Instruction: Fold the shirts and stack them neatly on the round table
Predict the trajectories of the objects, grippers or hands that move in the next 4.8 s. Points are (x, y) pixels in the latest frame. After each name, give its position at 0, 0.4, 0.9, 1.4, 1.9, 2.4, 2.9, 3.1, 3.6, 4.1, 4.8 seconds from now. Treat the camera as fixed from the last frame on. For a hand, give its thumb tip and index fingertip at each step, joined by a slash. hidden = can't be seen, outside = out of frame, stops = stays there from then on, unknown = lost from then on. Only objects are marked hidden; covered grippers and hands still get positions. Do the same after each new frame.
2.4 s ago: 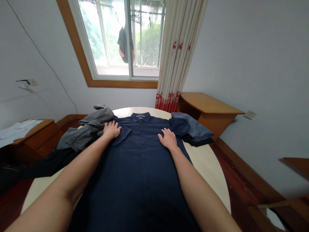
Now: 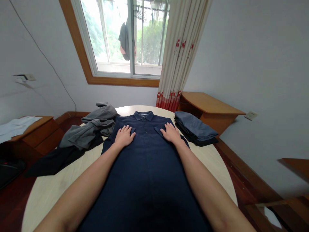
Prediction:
navy button-up shirt: (146, 161) (147, 158) (147, 158) (147, 158) (147, 158) (147, 158) (148, 162) (151, 166) (162, 168) (158, 159) (153, 150)
left hand: (135, 133)/(132, 127) (134, 132)/(131, 127) (132, 124)/(126, 120) (139, 127)/(135, 121) (134, 153)/(133, 143) (112, 170)/(108, 160) (104, 209)/(103, 195) (118, 204)/(123, 187) (158, 184)/(149, 185) (135, 127)/(134, 124) (129, 120)/(128, 117)
right hand: (161, 129)/(164, 125) (161, 126)/(166, 122) (160, 125)/(165, 121) (153, 125)/(155, 121) (158, 145)/(160, 138) (180, 157)/(182, 148) (180, 157)/(182, 149) (180, 158)/(182, 149) (180, 159)/(180, 150) (152, 188)/(152, 168) (157, 183)/(147, 171)

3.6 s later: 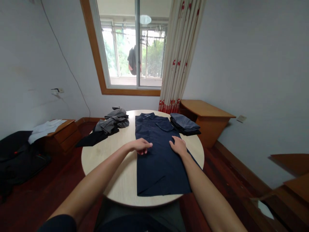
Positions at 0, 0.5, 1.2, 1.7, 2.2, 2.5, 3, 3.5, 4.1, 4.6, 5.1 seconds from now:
navy button-up shirt: (159, 150) (158, 148) (154, 142) (152, 141) (154, 140) (155, 137) (151, 136) stops
left hand: (153, 146)/(149, 151) (140, 123)/(140, 122) (136, 119)/(135, 118) (135, 117)/(135, 114) (136, 115)/(134, 115) (136, 111)/(135, 111) (143, 119)/(139, 118) (142, 120)/(140, 117) (145, 135)/(144, 130) (145, 161)/(147, 149) (144, 158)/(140, 161)
right hand: (170, 141)/(172, 137) (151, 150)/(151, 144) (154, 150)/(148, 146) (155, 151)/(151, 153) (156, 155)/(152, 159) (156, 155)/(153, 158) (161, 163)/(158, 160) (143, 152)/(153, 156) (155, 133)/(152, 131) (159, 136)/(156, 133) (168, 138)/(170, 132)

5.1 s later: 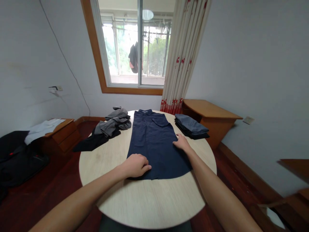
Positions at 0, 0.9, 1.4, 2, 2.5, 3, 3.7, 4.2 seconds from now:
navy button-up shirt: (154, 140) (147, 139) (149, 142) (149, 140) (148, 141) stops
left hand: (150, 167)/(146, 170) (157, 162)/(161, 148) (159, 165)/(160, 163) (162, 167)/(160, 166) (160, 171)/(158, 169) (153, 149)/(155, 149) (138, 143)/(141, 144) (129, 149)/(137, 147)
right hand: (174, 142)/(176, 135) (160, 148)/(157, 144) (163, 119)/(164, 119) (158, 113)/(158, 112) (147, 118)/(148, 117) (147, 124)/(149, 121) (149, 171)/(146, 158) (163, 148)/(156, 146)

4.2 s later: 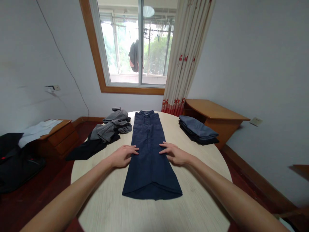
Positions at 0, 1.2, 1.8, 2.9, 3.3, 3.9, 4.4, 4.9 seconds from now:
navy button-up shirt: (149, 147) (151, 143) (153, 158) (152, 157) (152, 157) (152, 156) (149, 140) (149, 148)
left hand: (129, 159)/(139, 155) (138, 159)/(135, 153) (139, 135)/(137, 132) (149, 150)/(149, 141) (141, 175)/(143, 159) (128, 175)/(141, 176) (133, 130)/(134, 131) (135, 155)/(130, 141)
right hand: (168, 157)/(160, 154) (168, 157)/(171, 154) (162, 138)/(161, 135) (151, 145)/(152, 137) (164, 164)/(162, 152) (176, 167)/(167, 166) (164, 131)/(163, 133) (165, 149)/(166, 142)

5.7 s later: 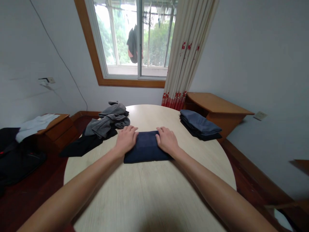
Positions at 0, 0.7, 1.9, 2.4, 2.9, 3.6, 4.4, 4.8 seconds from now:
navy button-up shirt: (147, 147) (145, 146) (149, 162) (204, 113) (200, 119) stops
left hand: (139, 133)/(139, 129) (133, 140)/(131, 134) (130, 135)/(128, 128) (137, 140)/(135, 136) (138, 143)/(139, 142) (140, 139)/(140, 143) (108, 126)/(102, 118) (108, 122)/(110, 121)
right hand: (156, 135)/(155, 128) (155, 141)/(158, 134) (156, 144)/(153, 139) (205, 102)/(204, 99) (183, 115)/(185, 112) (158, 139)/(159, 134) (160, 141)/(160, 135) (160, 141)/(160, 135)

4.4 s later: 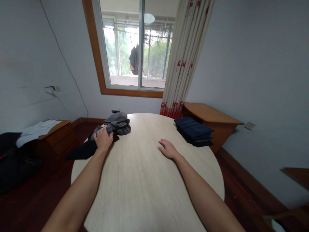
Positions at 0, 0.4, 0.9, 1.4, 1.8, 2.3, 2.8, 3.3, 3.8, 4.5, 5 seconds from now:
gray printed T-shirt: (113, 126) (114, 126) (139, 139) (144, 146) (145, 151) (148, 145) (150, 143) (149, 144) (150, 143) (144, 175) (140, 174)
left hand: (112, 132)/(107, 126) (113, 129)/(114, 128) (154, 155)/(159, 152) (142, 144)/(142, 141) (138, 155)/(144, 148) (126, 132)/(129, 131) (113, 128)/(116, 128) (143, 166)/(146, 152) (140, 150)/(141, 148) (135, 143)/(134, 140) (136, 146)/(135, 142)
right hand: (159, 147)/(158, 142) (158, 147)/(158, 142) (158, 142)/(158, 135) (152, 150)/(150, 143) (153, 154)/(148, 150) (176, 136)/(173, 134) (179, 134)/(187, 127) (169, 149)/(167, 136) (167, 151)/(164, 140) (166, 144)/(167, 143) (153, 153)/(150, 146)

